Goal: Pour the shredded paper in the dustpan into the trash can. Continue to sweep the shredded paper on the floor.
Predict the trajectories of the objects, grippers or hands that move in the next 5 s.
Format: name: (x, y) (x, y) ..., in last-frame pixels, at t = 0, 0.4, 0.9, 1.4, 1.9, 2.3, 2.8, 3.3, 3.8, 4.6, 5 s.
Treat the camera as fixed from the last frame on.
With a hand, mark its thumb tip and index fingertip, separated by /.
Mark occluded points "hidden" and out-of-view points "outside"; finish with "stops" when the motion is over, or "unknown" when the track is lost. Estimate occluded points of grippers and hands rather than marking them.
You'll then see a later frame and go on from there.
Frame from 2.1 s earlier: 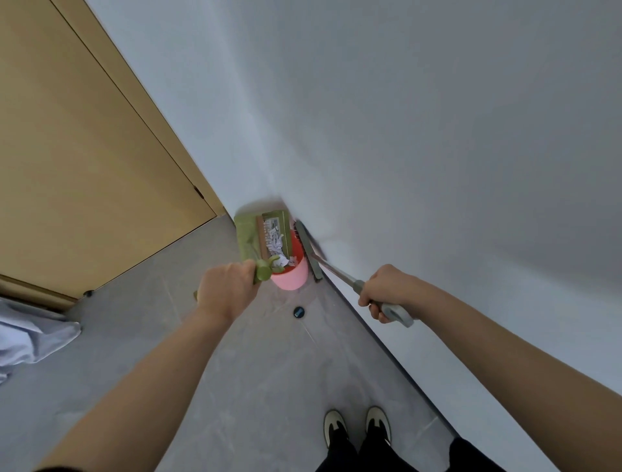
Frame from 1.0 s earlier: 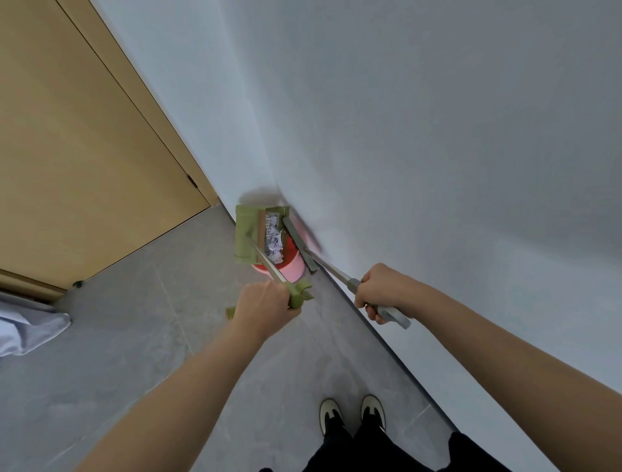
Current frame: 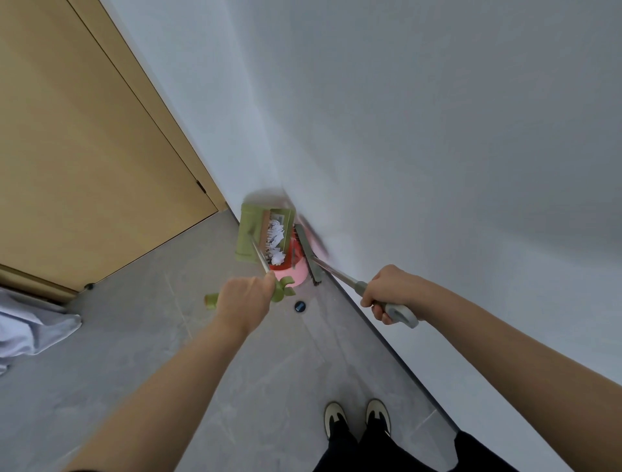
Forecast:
green long-handled dustpan: (257, 236) (253, 234) (251, 236) (244, 229) (244, 233) (241, 240) (239, 247) (235, 271) (272, 380) outside outside
gray broom: (335, 272) (329, 271) (321, 273) (318, 273) (316, 270) (314, 275) (318, 282) (324, 298) (390, 411) outside outside
bunch of white shredded paper: (276, 240) (273, 241) (269, 246) (265, 244) (267, 265) hidden hidden hidden hidden hidden hidden
left hand: (247, 302)/(256, 292) (252, 296)/(260, 287) (270, 301)/(276, 290) (250, 292)/(266, 274) (252, 298)/(263, 284) (248, 299)/(258, 285) (229, 294)/(233, 292) (219, 260)/(199, 265) (239, 327)/(217, 319) outside outside
right hand: (371, 305)/(367, 294) (363, 303)/(361, 293) (356, 305)/(352, 294) (355, 303)/(352, 292) (353, 302)/(349, 295) (350, 302)/(346, 293) (355, 307)/(353, 298) (364, 325)/(364, 320) (441, 435)/(442, 431) outside outside

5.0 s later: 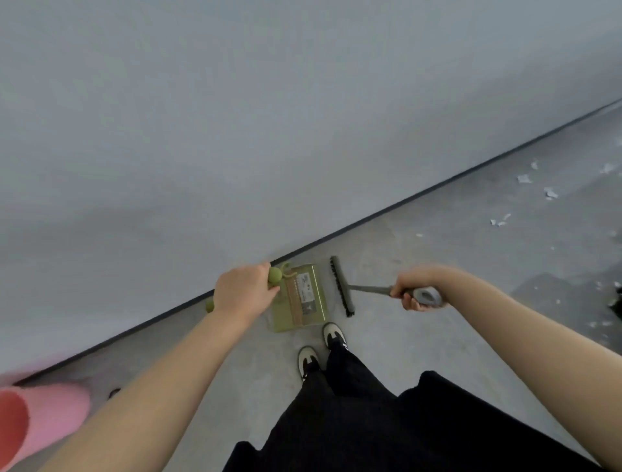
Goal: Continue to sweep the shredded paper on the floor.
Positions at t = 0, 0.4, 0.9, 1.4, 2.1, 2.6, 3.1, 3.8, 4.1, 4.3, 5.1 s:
green long-handled dustpan: (292, 300) (348, 300) (450, 307) (538, 294) outside outside outside (616, 260) (575, 233) (552, 220) (513, 205)
gray broom: (365, 289) (447, 313) (556, 370) outside outside outside outside outside outside outside (567, 212)
left hand: (280, 280)/(265, 278) (347, 268)/(334, 263) (452, 275)/(440, 266) (538, 265)/(522, 252) outside/(611, 258) outside outside (604, 227)/(585, 220) (565, 202)/(547, 196) (540, 190)/(525, 186) (500, 174)/(487, 171)
right hand: (397, 299)/(400, 299) (477, 340)/(478, 340) (575, 404)/(574, 402) outside outside outside outside outside outside outside (595, 246)/(597, 246)

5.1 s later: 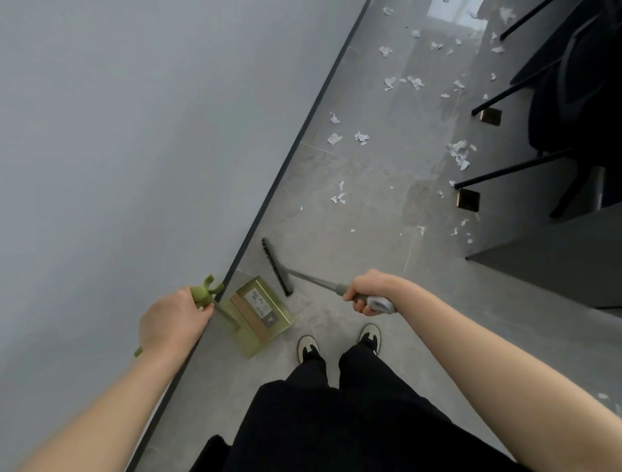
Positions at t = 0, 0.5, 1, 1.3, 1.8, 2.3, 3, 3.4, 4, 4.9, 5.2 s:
green long-handled dustpan: (251, 317) (272, 273) (326, 196) (352, 173) (364, 164) (370, 149) (357, 111) (351, 86) (371, 47) (390, 25) (394, 25)
gray broom: (308, 278) (337, 222) (383, 153) (405, 139) (427, 139) (475, 124) (439, 105) (422, 67) (461, 20) outside outside
left hand: (209, 300)/(195, 308) (240, 259)/(226, 264) (294, 189)/(275, 198) (319, 165)/(299, 173) (335, 151)/(315, 157) (340, 129)/(323, 133) (327, 88)/(314, 93) (320, 65)/(310, 69) (336, 25)/(332, 24) (365, 14)/(351, 19) (368, 13)/(358, 19)
right hand: (351, 301)/(351, 301) (371, 226)/(372, 227) (412, 173)/(411, 170) (447, 158)/(450, 152) (462, 156)/(463, 151) (491, 149)/(495, 143) (443, 118)/(444, 109) (432, 81)/(433, 76) (472, 40)/(472, 35) outside outside

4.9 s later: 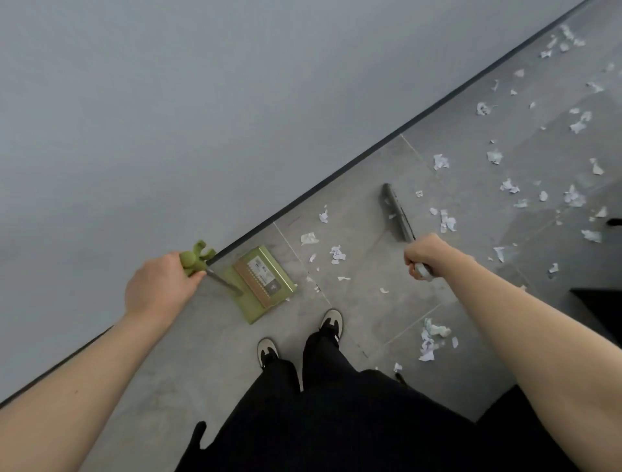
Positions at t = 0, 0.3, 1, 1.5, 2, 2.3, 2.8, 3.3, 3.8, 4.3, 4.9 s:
green long-handled dustpan: (253, 286) (251, 293) (224, 310) (196, 362) (153, 426) (152, 429) (146, 427) (138, 431) (134, 433) (129, 436) (120, 450)
gray broom: (404, 226) (364, 243) (354, 226) (305, 296) (275, 370) (340, 372) (315, 386) (239, 401) (252, 400) (179, 442) (183, 405)
bunch of white shredded paper: hidden hidden hidden hidden (221, 382) (219, 384) (219, 384) (201, 389) (186, 397) (141, 418) (161, 415)
left hand: (202, 272)/(181, 270) (203, 276)/(190, 274) (167, 308)/(146, 310) (138, 352)/(123, 350) (108, 410)/(91, 410) (99, 422)/(81, 421) (98, 423)/(78, 427) (96, 422)/(79, 422) (96, 423)/(79, 425) (97, 420)/(83, 420) (75, 452)/(61, 455)
right hand: (409, 261)/(410, 258) (398, 264)/(397, 263) (384, 251)/(386, 255) (348, 325)/(346, 321) (341, 415)/(342, 409) (372, 423)/(372, 436) (339, 435)/(336, 428) (279, 435)/(274, 436) (277, 454)/(283, 449) outside (216, 438)/(222, 441)

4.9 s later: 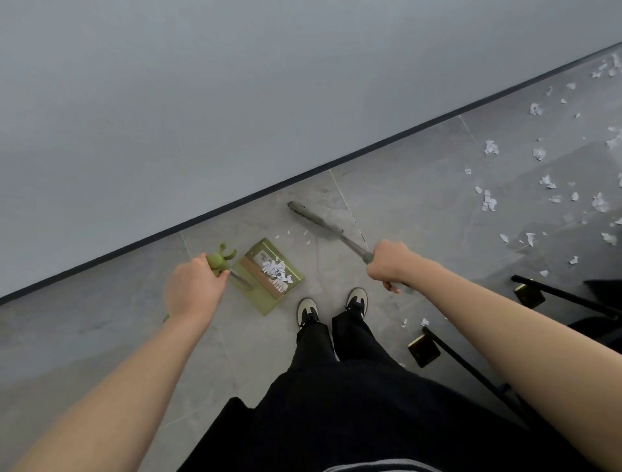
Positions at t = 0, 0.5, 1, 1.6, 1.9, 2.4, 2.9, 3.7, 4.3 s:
green long-handled dustpan: (261, 279) (251, 283) (249, 283) (247, 282) (252, 279) (310, 241) (425, 188) (535, 98) (582, 70)
gray broom: (343, 238) (324, 254) (342, 249) (300, 285) (320, 273) (414, 244) (544, 209) (616, 191) outside
bunch of white shredded paper: (277, 272) (269, 276) (266, 276) (257, 272) (266, 271) (316, 238) (410, 196) (507, 121) (545, 97)
left hand: (225, 269)/(209, 270) (209, 276)/(193, 277) (207, 273)/(190, 276) (208, 263)/(197, 266) (219, 257)/(206, 258) (279, 224)/(263, 224) (394, 159)/(378, 159) (511, 66)/(496, 63) (562, 40)/(548, 37)
right hand: (377, 267)/(379, 272) (367, 274)/(368, 276) (373, 286)/(373, 300) (352, 313)/(347, 313) (382, 293)/(378, 290) (449, 274)/(452, 274) (566, 242)/(574, 235) outside outside

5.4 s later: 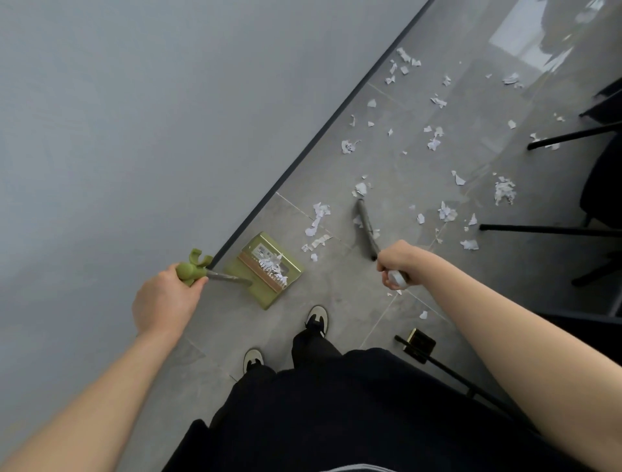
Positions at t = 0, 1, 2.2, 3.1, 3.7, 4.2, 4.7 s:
green long-handled dustpan: (262, 273) (258, 265) (216, 299) (217, 286) (207, 295) (180, 311) (173, 313)
gray broom: (372, 241) (369, 193) (323, 273) (284, 295) (263, 302) (251, 284) (253, 294)
bunch of white shredded paper: (273, 267) (268, 258) (228, 294) (228, 279) (218, 287) (189, 302) (182, 305)
left hand: (203, 277)/(185, 277) (204, 277)/(190, 279) (179, 296)/(166, 296) (186, 290)/(174, 292) (176, 299)/(164, 301) (133, 324)/(124, 327) (123, 327)/(111, 330)
right hand: (386, 269)/(384, 262) (391, 223)/(389, 213) (352, 317)/(356, 320) (310, 356)/(305, 352) (315, 364)/(310, 351) (288, 337)/(281, 343) (305, 356)/(298, 369)

